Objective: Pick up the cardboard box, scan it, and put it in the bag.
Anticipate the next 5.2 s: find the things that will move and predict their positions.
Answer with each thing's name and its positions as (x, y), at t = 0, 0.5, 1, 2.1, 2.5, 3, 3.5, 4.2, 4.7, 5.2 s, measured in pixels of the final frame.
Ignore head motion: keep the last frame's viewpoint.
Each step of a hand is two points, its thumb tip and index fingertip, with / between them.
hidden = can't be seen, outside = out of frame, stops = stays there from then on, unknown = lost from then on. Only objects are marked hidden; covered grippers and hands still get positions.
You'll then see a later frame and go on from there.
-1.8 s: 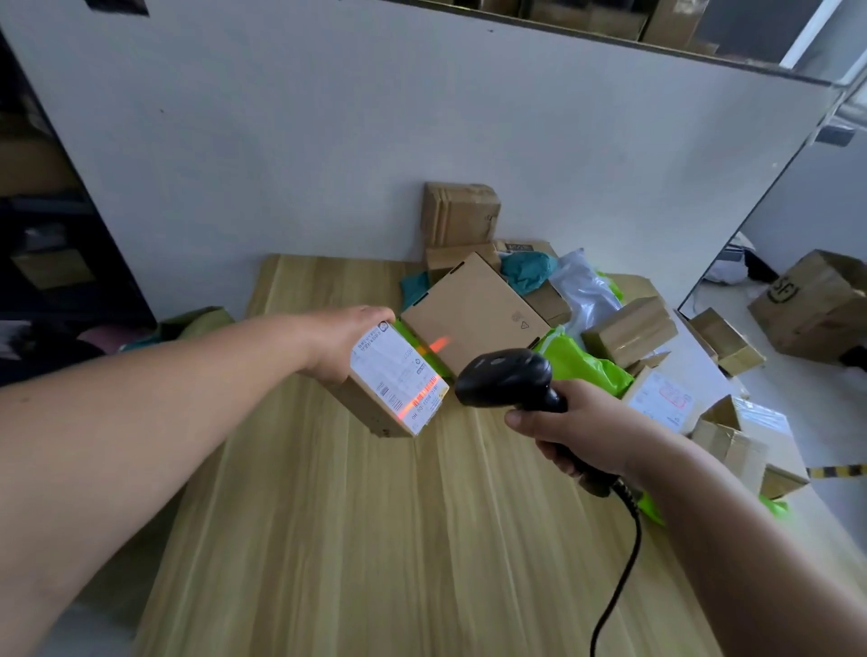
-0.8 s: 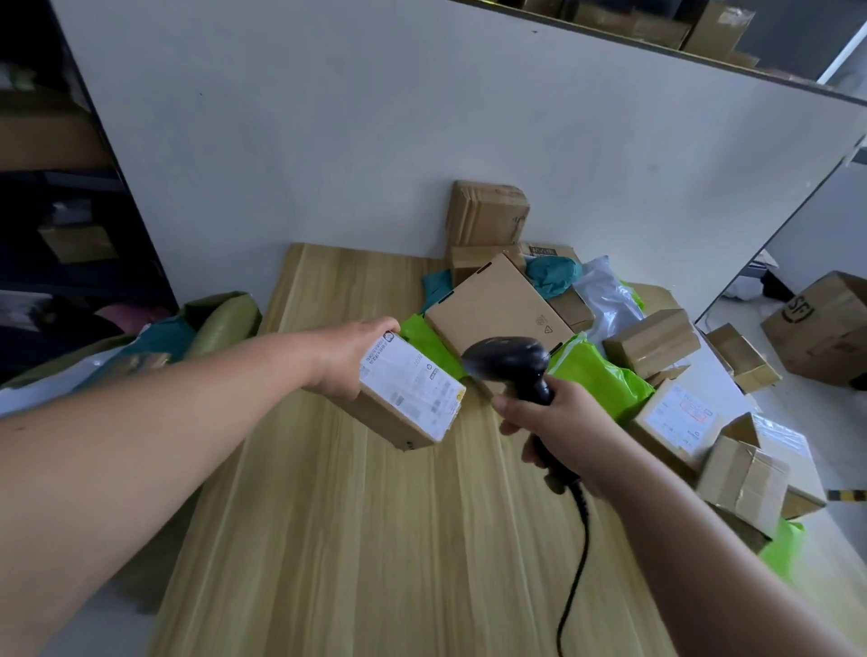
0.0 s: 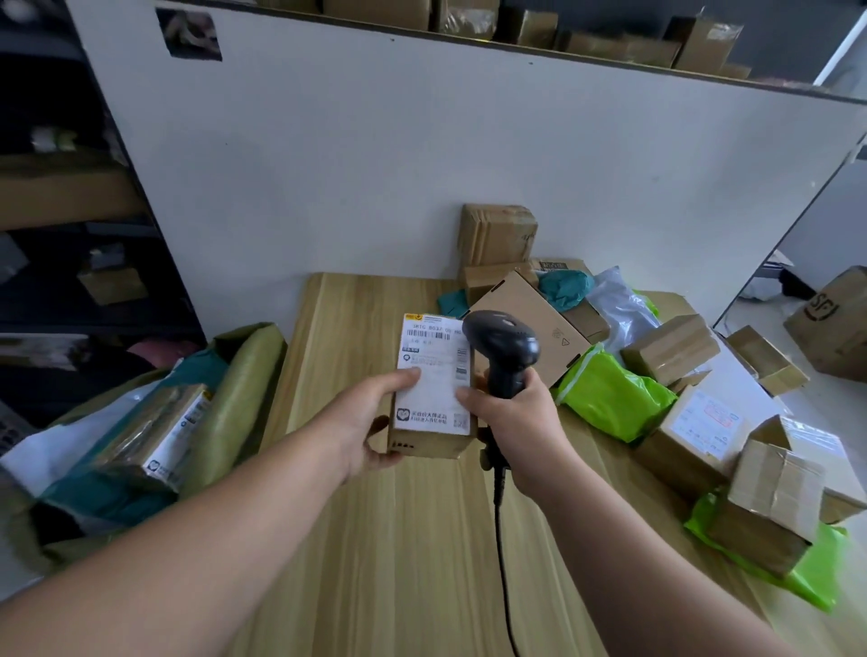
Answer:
black barcode scanner: (505, 363) (408, 331) (207, 270) (121, 266) (185, 321) (231, 360) (259, 359) (510, 363) (604, 334) (619, 333)
small labeled cardboard box: (433, 383) (320, 343) (189, 309) (152, 336) (185, 428) (213, 458) (194, 435) (160, 439) stops
flat Huawei cardboard box: (534, 314) (534, 314) (534, 314) (534, 314) (534, 314) (534, 314) (534, 314) (534, 314) (518, 340) (509, 348)
left hand: (426, 378)/(411, 388) (300, 359)/(296, 349) (144, 323)/(138, 301) (103, 342)/(97, 335) (151, 428)/(133, 385) (190, 449)/(173, 422) (175, 412)/(164, 396) (423, 352)/(404, 308) (501, 307)/(481, 276) (499, 281)/(469, 296)
right hand: (457, 388)/(480, 368) (366, 345)/(384, 348) (163, 300)/(187, 308) (78, 291)/(110, 305) (145, 342)/(172, 352) (199, 380)/(218, 386) (227, 378)/(245, 385) (480, 379)/(491, 385) (582, 341)/(588, 336) (590, 333)/(596, 335)

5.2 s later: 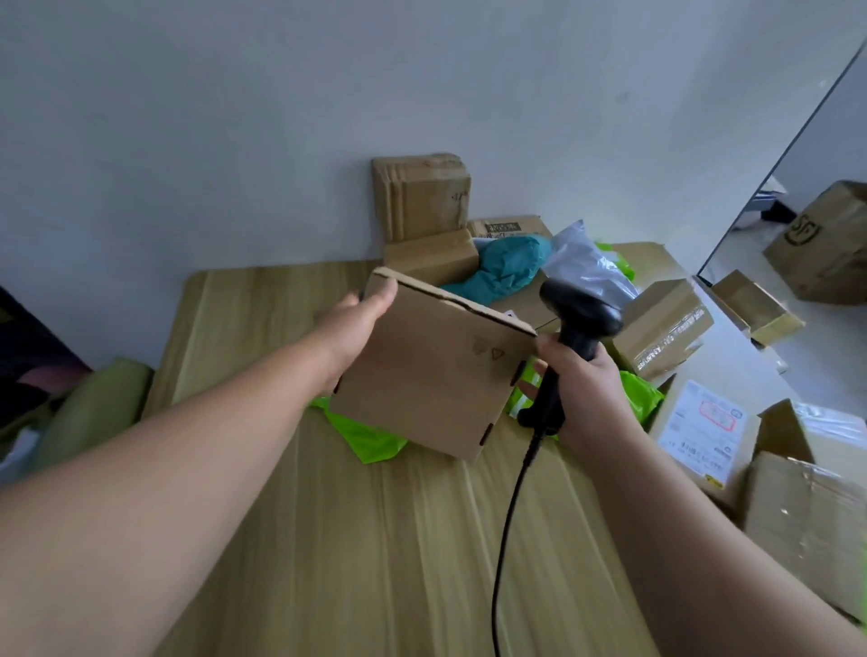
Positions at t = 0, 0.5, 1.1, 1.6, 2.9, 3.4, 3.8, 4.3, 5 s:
black barcode scanner: (578, 333) (522, 469) (445, 590) outside outside (162, 534) (222, 559) (178, 576) (180, 590)
flat Huawei cardboard box: (431, 366) (372, 497) (261, 510) outside outside outside outside outside outside
olive green woven sack: (81, 413) (81, 413) (81, 413) (81, 413) (81, 413) (81, 413) (81, 413) (81, 413) outside
left hand: (399, 275)/(375, 293) (297, 462)/(299, 466) (141, 602)/(175, 572) outside outside outside outside outside outside
right hand: (539, 336)/(547, 338) (470, 488)/(486, 493) (356, 639)/(382, 627) outside outside (89, 642)/(118, 611) (168, 641)/(231, 573) (127, 619)/(217, 567) outside

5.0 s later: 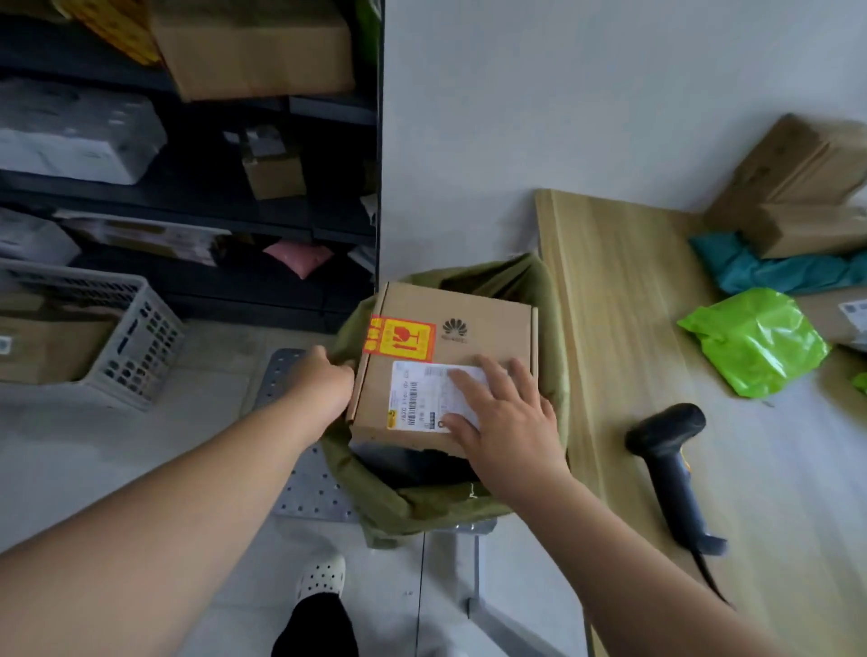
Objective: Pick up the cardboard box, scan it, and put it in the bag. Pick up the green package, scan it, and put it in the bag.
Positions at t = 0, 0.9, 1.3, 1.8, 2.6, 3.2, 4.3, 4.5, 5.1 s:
flat Huawei cardboard box: (444, 363) (414, 342) (428, 352) (410, 351) (427, 355) (394, 332) (411, 337) stops
olive green woven sack: (433, 467) (459, 395) (454, 389) (460, 407) (445, 403) (449, 402) (421, 392) (406, 347) (406, 347)
left hand: (340, 362)/(330, 366) (322, 294)/(313, 311) (313, 292)/(311, 310) (366, 289)/(350, 293) (363, 233)/(346, 253) (359, 240)/(343, 259) (385, 475)/(388, 474) (521, 494)/(508, 421) (685, 484)/(654, 422)
right hand: (444, 411)/(453, 365) (364, 397)/(405, 324) (381, 397)/(412, 341) (429, 367)/(486, 337) (447, 352)/(457, 369) (406, 359)/(413, 324) (557, 467)/(561, 418) (641, 529)/(640, 466) (683, 517)/(713, 484)

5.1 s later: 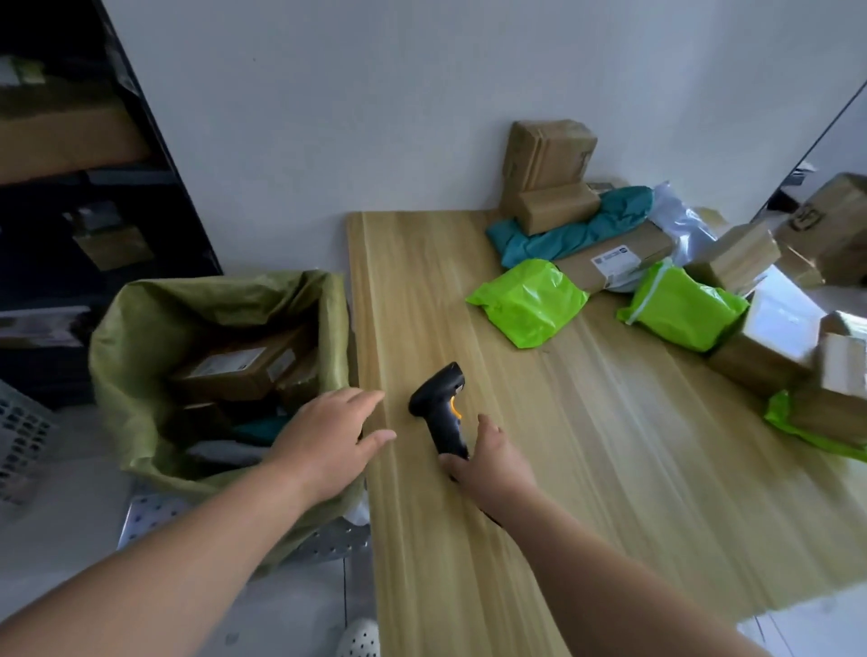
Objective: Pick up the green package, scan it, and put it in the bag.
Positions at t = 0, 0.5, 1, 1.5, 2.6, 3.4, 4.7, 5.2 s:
black barcode scanner: (440, 409) (588, 345) (649, 295) (636, 292) (570, 293) (449, 327) (851, 303) (813, 313)
green plastic package: (530, 302) (530, 302) (535, 293) (530, 274) (368, 269) (237, 351) hidden hidden
left hand: (395, 422)/(383, 380) (504, 359)/(484, 318) (572, 333)/(540, 284) (527, 285)/(523, 282) (301, 265)/(311, 264) (173, 346)/(181, 346) (703, 298)/(678, 263) (670, 313)/(628, 294)
right hand: (444, 456)/(478, 424) (570, 376)/(592, 381) (652, 303)/(652, 324) (640, 298)/(630, 314) (603, 258)/(543, 345) (463, 299)/(431, 368) outside/(831, 331) (837, 303)/(784, 326)

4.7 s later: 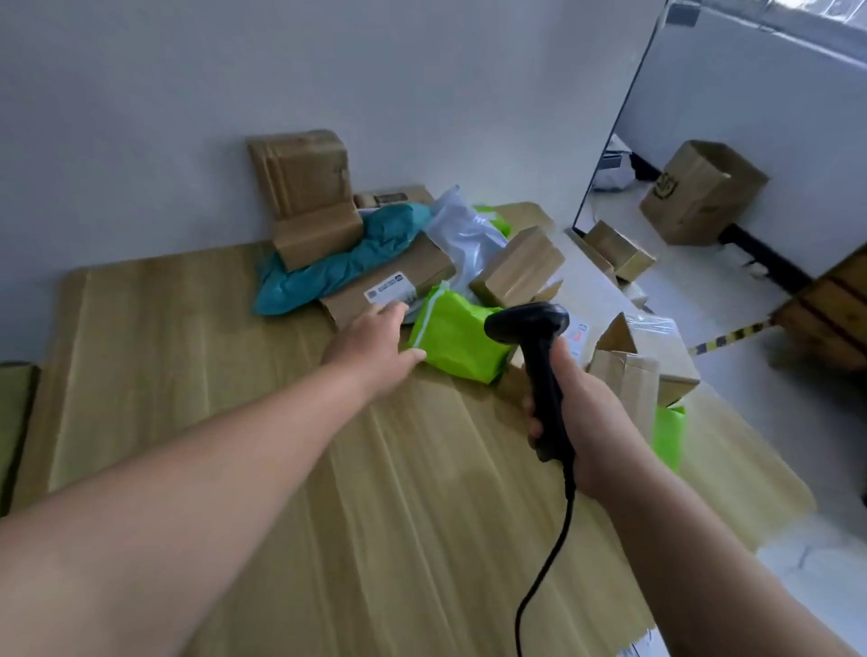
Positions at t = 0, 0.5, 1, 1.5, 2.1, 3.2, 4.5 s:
black barcode scanner: (536, 350) (553, 339) (518, 325) (464, 348) (415, 394) outside (252, 467)
green plastic package with white strip: (461, 335) (466, 337) (419, 334) (382, 424) (376, 431) outside outside
left hand: (424, 345)/(402, 302) (451, 342)/(414, 323) (370, 343)/(360, 341) (362, 465)/(321, 463) (364, 450)/(369, 449) outside (141, 491)/(100, 417)
right hand: (551, 331)/(520, 387) (570, 327)/(531, 357) (534, 313)/(505, 348) (477, 333)/(450, 375) (420, 382)/(393, 416) outside (255, 436)/(245, 508)

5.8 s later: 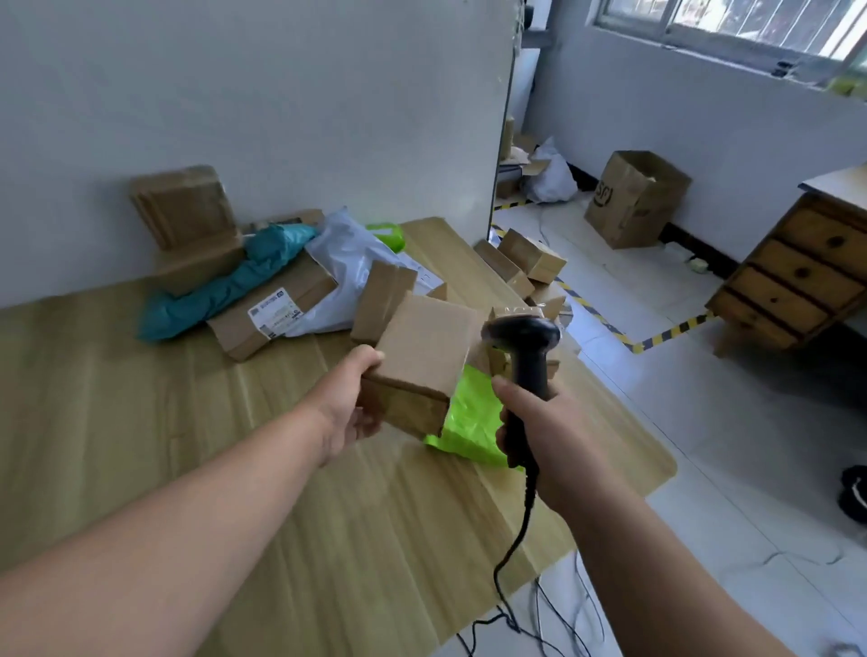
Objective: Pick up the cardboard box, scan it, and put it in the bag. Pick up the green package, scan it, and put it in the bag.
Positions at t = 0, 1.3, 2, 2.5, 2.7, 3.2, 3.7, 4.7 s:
black barcode scanner: (527, 362) outside outside outside outside outside (333, 389) (583, 414)
taped cardboard box: (419, 360) outside outside outside outside outside hidden hidden
flat green plastic package: (471, 420) (471, 420) (471, 420) (471, 420) (471, 420) (471, 420) (471, 420) (503, 402)
left hand: (384, 357)/(383, 379) outside outside outside outside outside (257, 438)/(226, 371) (474, 426)/(473, 406)
right hand: (494, 384)/(508, 397) outside outside outside outside outside (338, 373)/(337, 420) (592, 401)/(574, 437)

